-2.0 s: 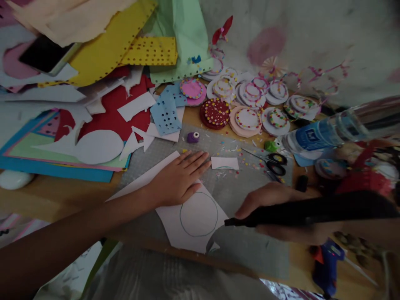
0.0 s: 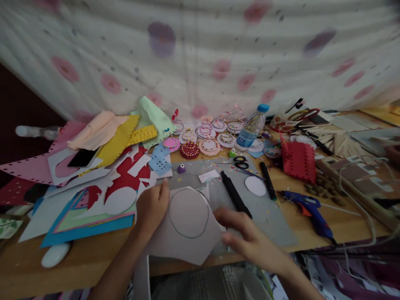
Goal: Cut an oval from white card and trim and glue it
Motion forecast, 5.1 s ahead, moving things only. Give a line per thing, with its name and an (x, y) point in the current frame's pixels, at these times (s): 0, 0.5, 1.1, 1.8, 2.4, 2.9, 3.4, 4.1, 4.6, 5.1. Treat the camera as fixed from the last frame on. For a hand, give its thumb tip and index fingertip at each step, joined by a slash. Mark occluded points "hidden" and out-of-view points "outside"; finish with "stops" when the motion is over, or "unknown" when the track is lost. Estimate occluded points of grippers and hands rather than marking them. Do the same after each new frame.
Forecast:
white card with drawn oval: (181, 229) (181, 236) (174, 265) (187, 235) (190, 229) (194, 242) (191, 239) (191, 263) (188, 285) (181, 291)
left hand: (166, 181)/(163, 202) (172, 184)/(166, 204) (173, 195)/(165, 216) (184, 179)/(179, 198) (190, 179)/(185, 194) (198, 190)/(195, 212) (189, 190)/(174, 204) (206, 225)/(184, 219) (220, 263)/(187, 239) (218, 274)/(187, 245)
right hand: (217, 229)/(210, 227) (211, 252)/(209, 257) (195, 299)/outside (217, 237)/(222, 257) (211, 249)/(190, 232) (210, 263)/(193, 258) (221, 222)/(206, 221) (219, 233)/(207, 238) unknown

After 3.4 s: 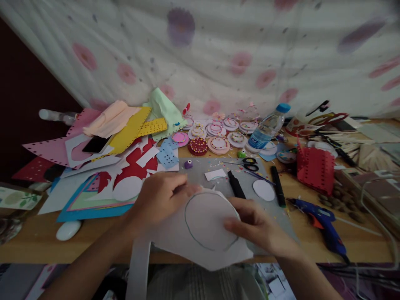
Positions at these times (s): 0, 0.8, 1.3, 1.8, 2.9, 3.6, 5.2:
white card with drawn oval: (194, 233) (192, 255) (187, 274) (180, 276) (227, 189) (215, 219) (209, 212)
left hand: (197, 186)/(181, 197) (211, 222)/(189, 213) (224, 261)/(191, 233) (220, 272)/(190, 238) (158, 226)/(168, 234) (188, 223)/(195, 208) (188, 215)/(189, 206)
right hand: (229, 221)/(212, 218) (225, 232)/(211, 235) unknown

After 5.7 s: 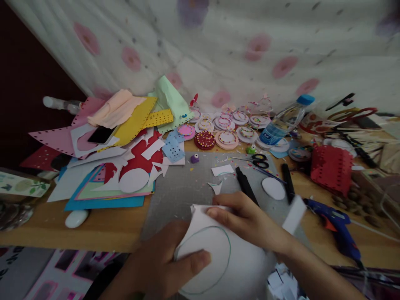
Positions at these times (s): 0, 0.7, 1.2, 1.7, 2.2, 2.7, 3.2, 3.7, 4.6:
white card with drawn oval: (225, 258) (221, 244) (220, 240) (221, 232) (229, 244) (228, 245) (171, 217) (195, 219) (157, 230)
black utility knife: (246, 187) (246, 187) (246, 187) (246, 187) (246, 187) (246, 187) (250, 196) (272, 210) (234, 182)
left hand: (205, 258)/(206, 235) (203, 228)/(197, 221) (204, 236)/(201, 212) (208, 230)/(201, 218) (213, 221)/(206, 223) (213, 222)/(207, 221) (176, 186)/(174, 191) (201, 194)/(197, 176) (148, 196)/(143, 190)
right hand: (205, 209)/(225, 226) (218, 189)/(227, 211) (213, 187)/(229, 207) (211, 189)/(221, 203) (193, 195)/(217, 199) (193, 194)/(215, 200) (241, 188)/(247, 187) (270, 205)/(267, 196) (232, 183)/(235, 171)

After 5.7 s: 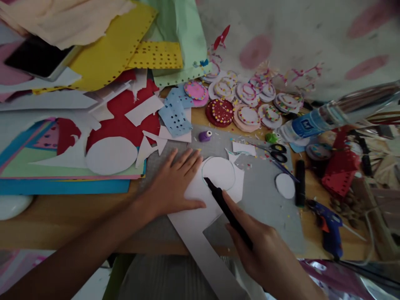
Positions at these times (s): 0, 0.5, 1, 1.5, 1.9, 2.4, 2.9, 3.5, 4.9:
black utility knife: (231, 217) (233, 217) (241, 217) (252, 204) (253, 195) (263, 193) (255, 212) (226, 215) (249, 219)
right hand: (235, 226)/(223, 191) (238, 227)/(224, 193) (246, 227)/(227, 196) (271, 216)/(237, 196) (284, 202)/(242, 193) (286, 194)/(249, 188) (263, 224)/(246, 193) (229, 228)/(220, 196) (273, 240)/(236, 206)

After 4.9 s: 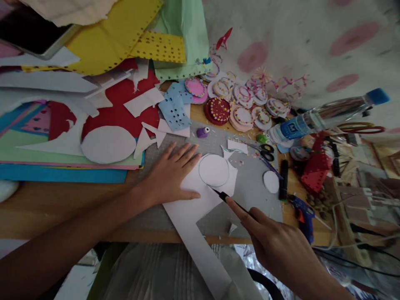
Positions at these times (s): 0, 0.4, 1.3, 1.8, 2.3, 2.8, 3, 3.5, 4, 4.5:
white card with drawn oval: (199, 200) (199, 200) (199, 200) (199, 200) (199, 200) (195, 190) (193, 195) (204, 204) (214, 213) (231, 207)
black utility knife: (241, 208) (249, 195) (250, 189) (255, 177) (297, 167) (244, 226) (240, 220) (316, 212) (304, 201) (257, 227)
right hand: (260, 227)/(230, 196) (269, 205)/(235, 191) (266, 192)/(238, 187) (272, 177)/(244, 179) (311, 183)/(295, 169) (247, 229)/(246, 203) (240, 223)/(238, 197) (310, 219)/(321, 192) (295, 209)/(301, 185) (257, 232)/(247, 209)

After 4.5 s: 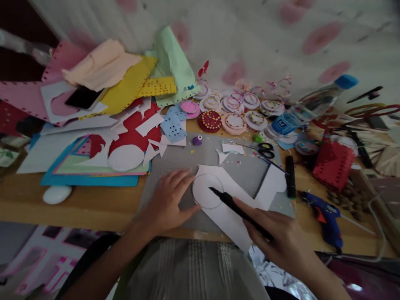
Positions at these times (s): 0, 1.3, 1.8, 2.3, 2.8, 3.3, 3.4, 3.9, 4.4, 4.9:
white card with drawn oval: (226, 203) (230, 200) (230, 200) (230, 200) (230, 200) (230, 200) (230, 200) (229, 201) (213, 211) (204, 247)
black utility knife: (244, 215) (218, 218) (232, 219) (241, 213) (247, 207) (281, 179) (279, 174) (261, 164) stops
left hand: (199, 204)/(197, 179) (207, 212)/(204, 173) (207, 211)/(205, 173) (205, 208)/(206, 176) (205, 207)/(207, 176) (204, 206)/(206, 175) (199, 201)/(200, 173) (190, 218)/(194, 208) (201, 184)/(199, 190) (209, 223)/(199, 222)
right hand: (249, 222)/(234, 200) (233, 235)/(216, 211) (246, 232)/(223, 212) (259, 231)/(228, 211) (275, 220)/(236, 209) (299, 200)/(273, 176) (288, 192)/(267, 167) (246, 186)/(241, 175) (242, 202)/(239, 209) (231, 195)/(230, 215)

